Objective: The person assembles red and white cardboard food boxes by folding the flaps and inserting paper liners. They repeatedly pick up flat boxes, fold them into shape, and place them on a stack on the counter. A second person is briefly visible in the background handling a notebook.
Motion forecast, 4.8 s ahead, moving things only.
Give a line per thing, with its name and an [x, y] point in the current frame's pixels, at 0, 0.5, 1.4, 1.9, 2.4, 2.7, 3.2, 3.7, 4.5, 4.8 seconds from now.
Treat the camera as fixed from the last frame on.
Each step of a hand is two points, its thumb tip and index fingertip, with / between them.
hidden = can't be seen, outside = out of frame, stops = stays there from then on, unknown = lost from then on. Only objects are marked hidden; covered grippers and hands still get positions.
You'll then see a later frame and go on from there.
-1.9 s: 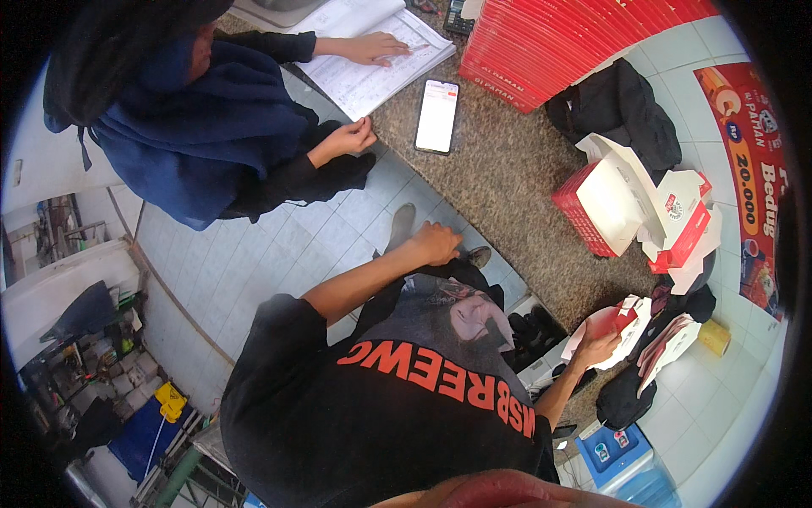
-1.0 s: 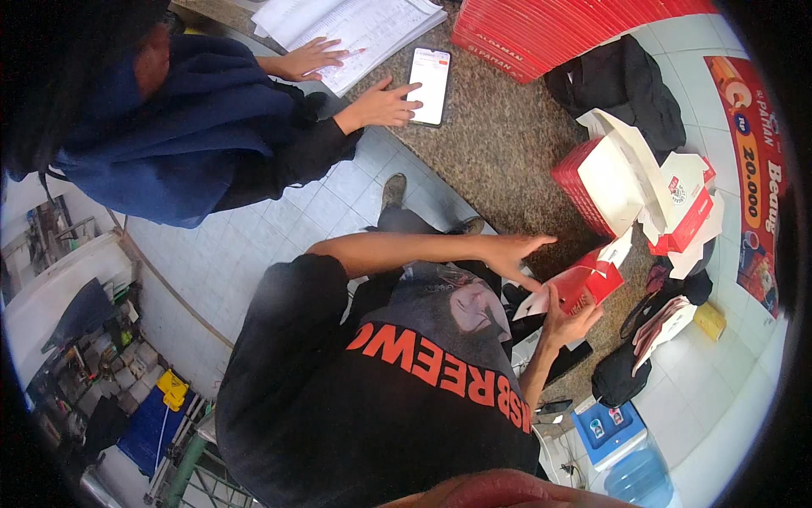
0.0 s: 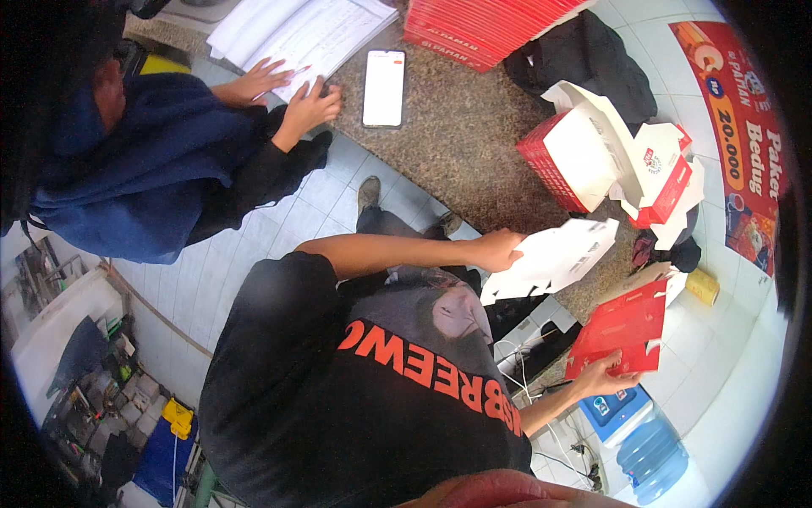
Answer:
red and white cardboard food box: [552, 258] [636, 351] [576, 346] [530, 304] [518, 296] [521, 293] [515, 302] [538, 301] [529, 215] [546, 218]
red and white cardboard food box: [622, 330] [582, 401] [658, 308] stops
left hand: [519, 257]/[528, 247] [625, 286]/[629, 287] [567, 338]/[576, 333] [533, 310]/[528, 311] [529, 297]/[516, 303] [530, 293]/[521, 301] [531, 300]/[519, 306] [546, 300]/[538, 301] [520, 263]/[511, 204] [479, 263]/[502, 226]
right hand: [624, 352]/[637, 361] [589, 417]/[592, 422] [569, 377]/[572, 371] [548, 313]/[553, 295] [555, 284]/[555, 296] [563, 278]/[561, 294] [544, 294]/[552, 306] [569, 292]/[571, 306] [528, 274]/[514, 251] [583, 275]/[553, 225]

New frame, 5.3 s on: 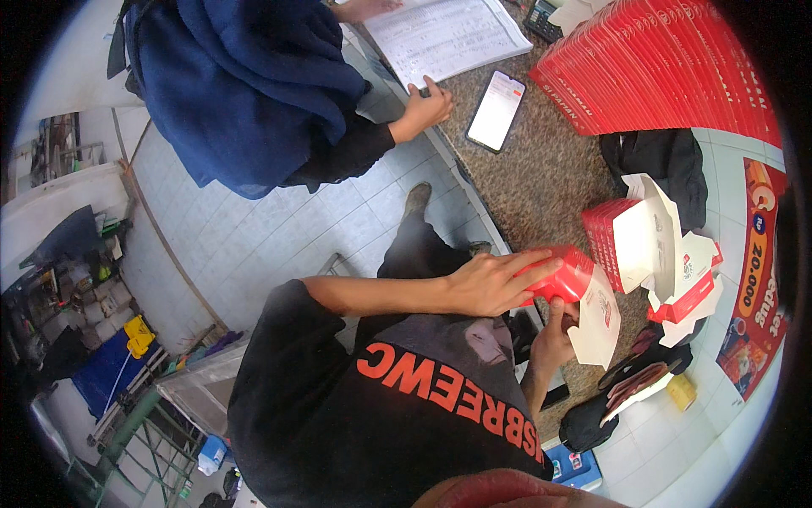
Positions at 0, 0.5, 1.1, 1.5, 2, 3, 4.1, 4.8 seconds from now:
red and white cardboard food box: [575, 290] [531, 277] [521, 298] [518, 294] [532, 278] [547, 284] [519, 284] [525, 260]
left hand: [526, 299]/[553, 260] [521, 304]/[528, 242] [491, 283]/[521, 238] [497, 259]/[514, 231] [501, 235]/[511, 220] [484, 324]/[526, 309] [505, 313]/[494, 317] [501, 298]/[498, 284]
right hand: [552, 297]/[556, 297] [534, 277]/[535, 273] [593, 335]/[592, 321] [559, 326]/[570, 313] [580, 336]/[600, 321] [541, 344]/[546, 337] [534, 295]/[531, 284] [534, 302]/[540, 290]

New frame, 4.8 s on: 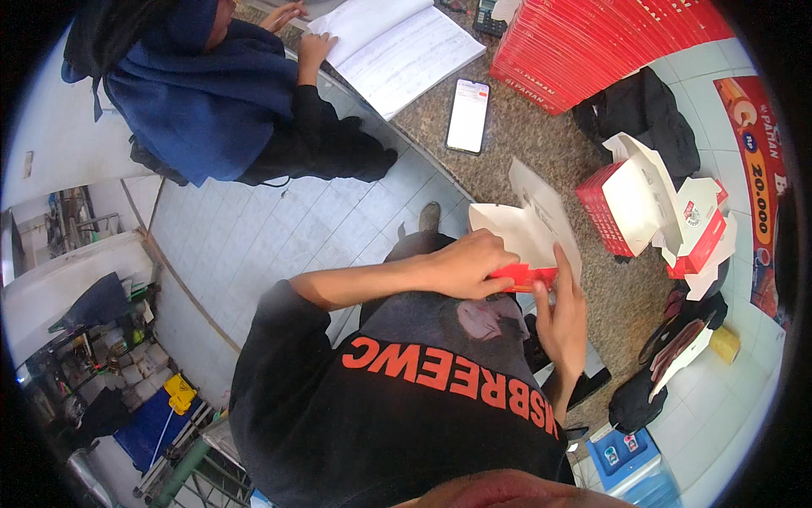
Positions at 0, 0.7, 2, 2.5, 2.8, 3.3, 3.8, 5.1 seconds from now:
red and white cardboard food box: [527, 248] [577, 256] [712, 154] stops
red and white cardboard food box: [683, 359] [683, 359] [683, 359] [685, 365] [720, 373] [625, 367] [556, 318] [476, 272]
left hand: [507, 286]/[503, 274] [553, 278]/[571, 223] [541, 288]/[558, 271] [568, 304]/[575, 293] [581, 319]/[591, 308] [606, 361]/[622, 347] [562, 340]/[598, 298] [498, 277]/[495, 285]
right hand: [539, 284]/[544, 272] [587, 278]/[585, 254] [737, 261]/[749, 264] [679, 342]/[683, 343] [706, 390]/[707, 396] [629, 383]/[636, 370] [556, 324]/[556, 318] [526, 270]/[524, 271]

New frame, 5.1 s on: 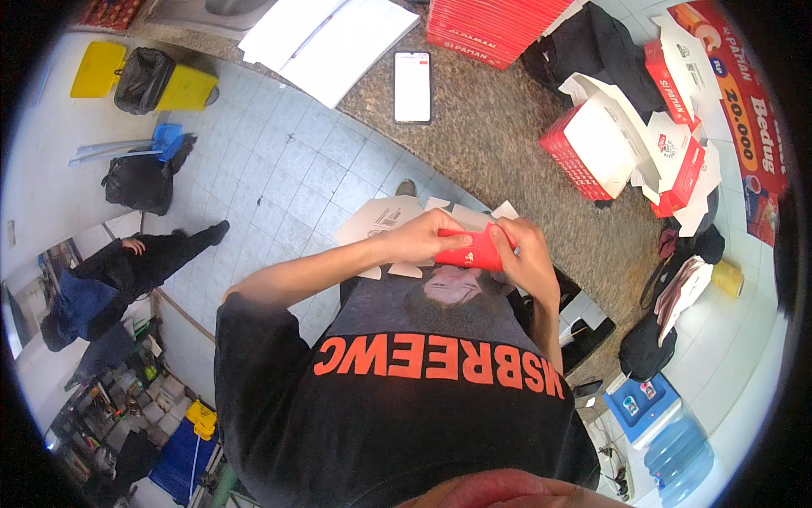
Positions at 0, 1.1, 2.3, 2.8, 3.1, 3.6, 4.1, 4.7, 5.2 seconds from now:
red and white cardboard food box: [444, 241] [463, 148] [515, 200] [465, 193] [468, 202] [453, 230] [458, 255] [476, 249] [546, 227]
left hand: [468, 242]/[468, 251] [438, 192]/[426, 154] [462, 208]/[456, 159] [399, 162]/[416, 162] [414, 182]/[408, 177] [441, 283]/[451, 263] [468, 265]/[467, 271] [493, 244]/[489, 249] [527, 278]/[532, 265]
right hand: [494, 230]/[493, 232] [452, 223]/[441, 203] [471, 212]/[487, 202] [485, 262]/[476, 220] [510, 269]/[500, 264] [469, 254]/[468, 245] [485, 249]/[485, 229] [527, 255]/[524, 253] [554, 296]/[565, 276]

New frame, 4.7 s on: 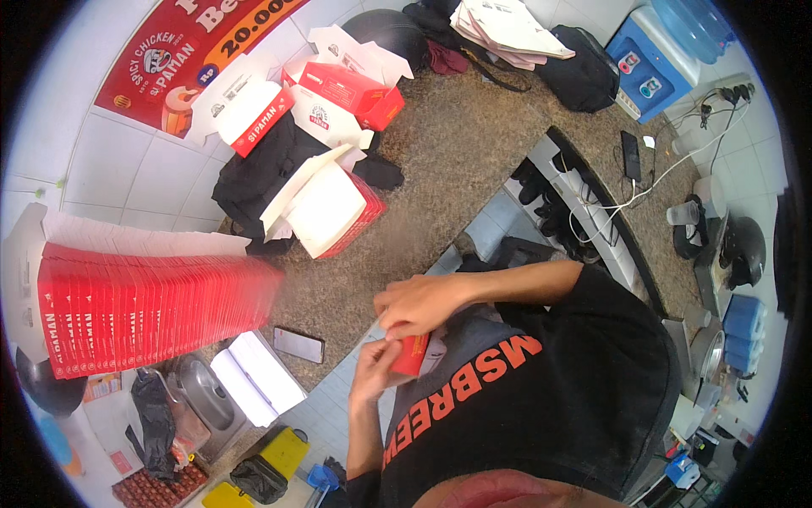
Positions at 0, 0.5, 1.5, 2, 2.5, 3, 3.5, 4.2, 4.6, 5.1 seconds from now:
red and white cardboard food box: [409, 345] [393, 285] [395, 222] [375, 216] [240, 103] stops
left hand: [395, 345]/[405, 341] [428, 320]/[419, 312] [374, 253]/[328, 239] [366, 259]/[312, 254] [410, 284]/[395, 269] [436, 263]/[428, 251] [450, 249]/[440, 234] [463, 249]/[454, 234] stops
right hand: [392, 337]/[400, 327] [426, 324]/[422, 293] [380, 231]/[389, 225] [348, 219]/[342, 213] [311, 75]/[308, 54] [522, 62]/[513, 46] [521, 62]/[510, 49] [510, 63]/[492, 48] [507, 62]/[488, 50] [505, 50]/[495, 40]

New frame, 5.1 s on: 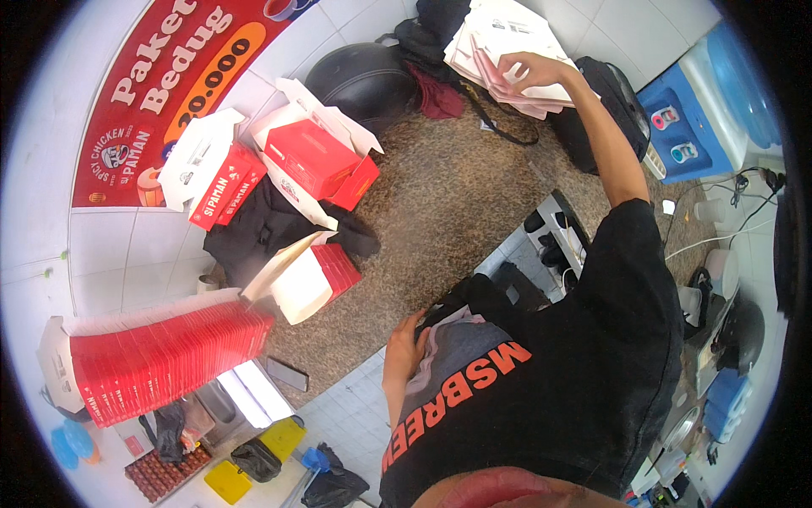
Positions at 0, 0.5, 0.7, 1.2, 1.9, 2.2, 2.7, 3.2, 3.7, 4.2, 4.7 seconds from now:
red and white cardboard food box: [515, 50] [515, 50] [521, 46] [555, 14] [404, 381] [412, 376] [346, 339] [313, 366] [324, 371] [323, 374] [329, 398]
left hand: [428, 329]/[422, 310] [430, 330]/[424, 311] [430, 332]/[424, 312] [427, 340]/[417, 319] [427, 360]/[433, 366] [417, 356]/[429, 361] [338, 414]/[306, 402] [349, 392]/[308, 393] [339, 397]/[299, 398] [333, 387]/[362, 368] [363, 441]/[354, 420]
right hand: [510, 91]/[500, 76] [509, 91]/[507, 76] [510, 84]/[510, 73] [592, 27]/[592, 20] [431, 362]/[415, 349] [417, 332]/[428, 327] [382, 312]/[401, 319] [338, 364]/[319, 341] [340, 373]/[327, 357] [415, 396]/[364, 399] [371, 388]/[368, 379]

